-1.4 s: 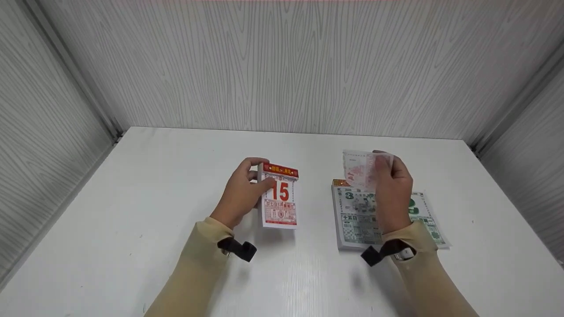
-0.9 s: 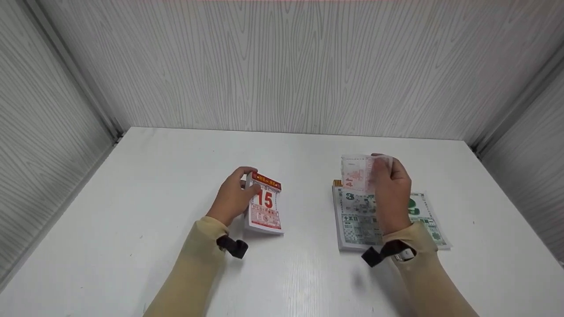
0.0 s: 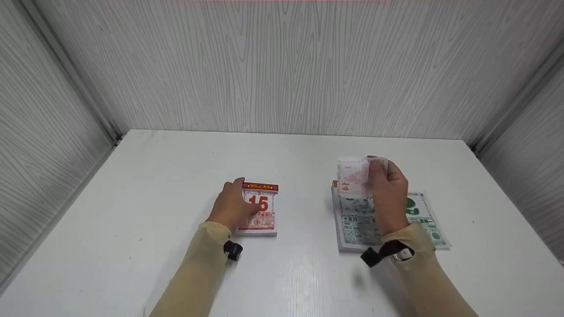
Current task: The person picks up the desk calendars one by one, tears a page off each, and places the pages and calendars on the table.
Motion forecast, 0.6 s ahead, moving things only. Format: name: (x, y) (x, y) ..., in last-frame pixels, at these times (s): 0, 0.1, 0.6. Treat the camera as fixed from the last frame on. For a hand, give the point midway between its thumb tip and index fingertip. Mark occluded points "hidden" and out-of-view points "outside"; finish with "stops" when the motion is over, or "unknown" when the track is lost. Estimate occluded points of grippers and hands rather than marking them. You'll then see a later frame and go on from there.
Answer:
thin red-printed calendar page: (360, 176) (359, 176) (351, 184)

